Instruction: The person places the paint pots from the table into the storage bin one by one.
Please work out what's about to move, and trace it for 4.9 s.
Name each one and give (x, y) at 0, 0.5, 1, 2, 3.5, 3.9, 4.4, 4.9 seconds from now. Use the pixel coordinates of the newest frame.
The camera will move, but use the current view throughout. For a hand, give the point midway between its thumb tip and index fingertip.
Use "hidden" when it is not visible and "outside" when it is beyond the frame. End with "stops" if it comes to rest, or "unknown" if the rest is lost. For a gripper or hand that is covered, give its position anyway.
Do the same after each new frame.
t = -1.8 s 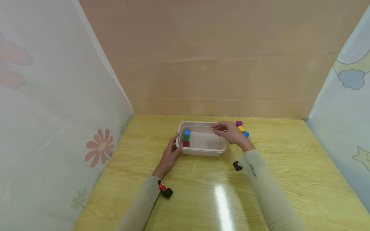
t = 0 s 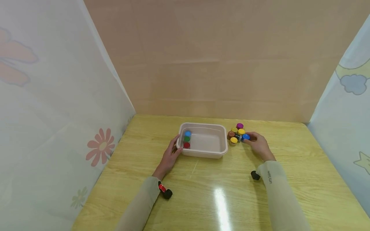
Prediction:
dark blue paint pot: (246, 137) (247, 138) (250, 137) (252, 129) (248, 126) (245, 125) (240, 124) (232, 124)
right hand: (249, 137) (251, 137) (254, 136) (257, 124) (249, 125) (247, 124) (243, 122) (235, 122)

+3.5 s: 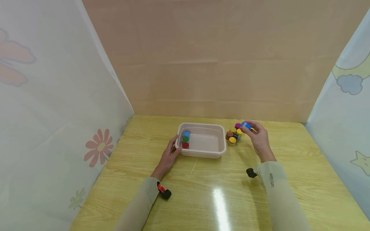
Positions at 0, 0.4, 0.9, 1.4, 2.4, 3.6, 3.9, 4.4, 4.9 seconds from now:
dark blue paint pot: (246, 126) (243, 125) (238, 124) (230, 124) (211, 125) (198, 127) (197, 130) (196, 134) (196, 137)
right hand: (247, 125) (245, 124) (241, 122) (233, 122) (215, 124) (202, 127) (201, 130) (199, 135) (199, 137)

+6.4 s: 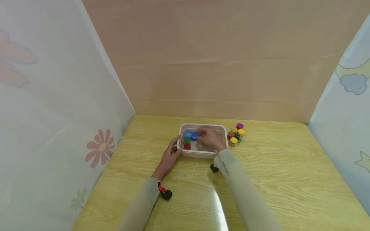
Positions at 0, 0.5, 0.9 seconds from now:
right hand: (200, 136) (205, 130) (222, 126)

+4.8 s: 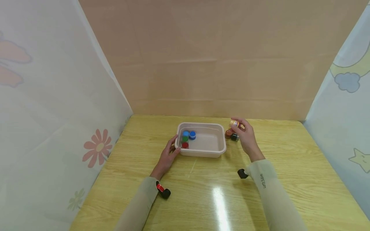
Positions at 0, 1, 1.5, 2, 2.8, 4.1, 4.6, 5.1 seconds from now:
yellow paint pot: (234, 124) (213, 127) (202, 128) (196, 132) (196, 134) (195, 138) stops
right hand: (234, 122) (215, 126) (204, 127) (198, 132) (198, 135) (197, 140) stops

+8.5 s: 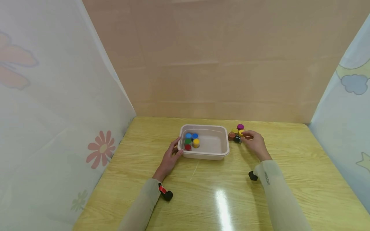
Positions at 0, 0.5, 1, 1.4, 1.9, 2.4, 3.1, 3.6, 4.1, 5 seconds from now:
black paint pot: (238, 139) (238, 139) (239, 139) (239, 139) (240, 140) (240, 138) (234, 132) (224, 132) (211, 135) (197, 145)
right hand: (246, 137) (245, 139) (245, 140) (246, 140) (247, 140) (247, 138) (242, 131) (230, 132) (217, 135) (202, 143)

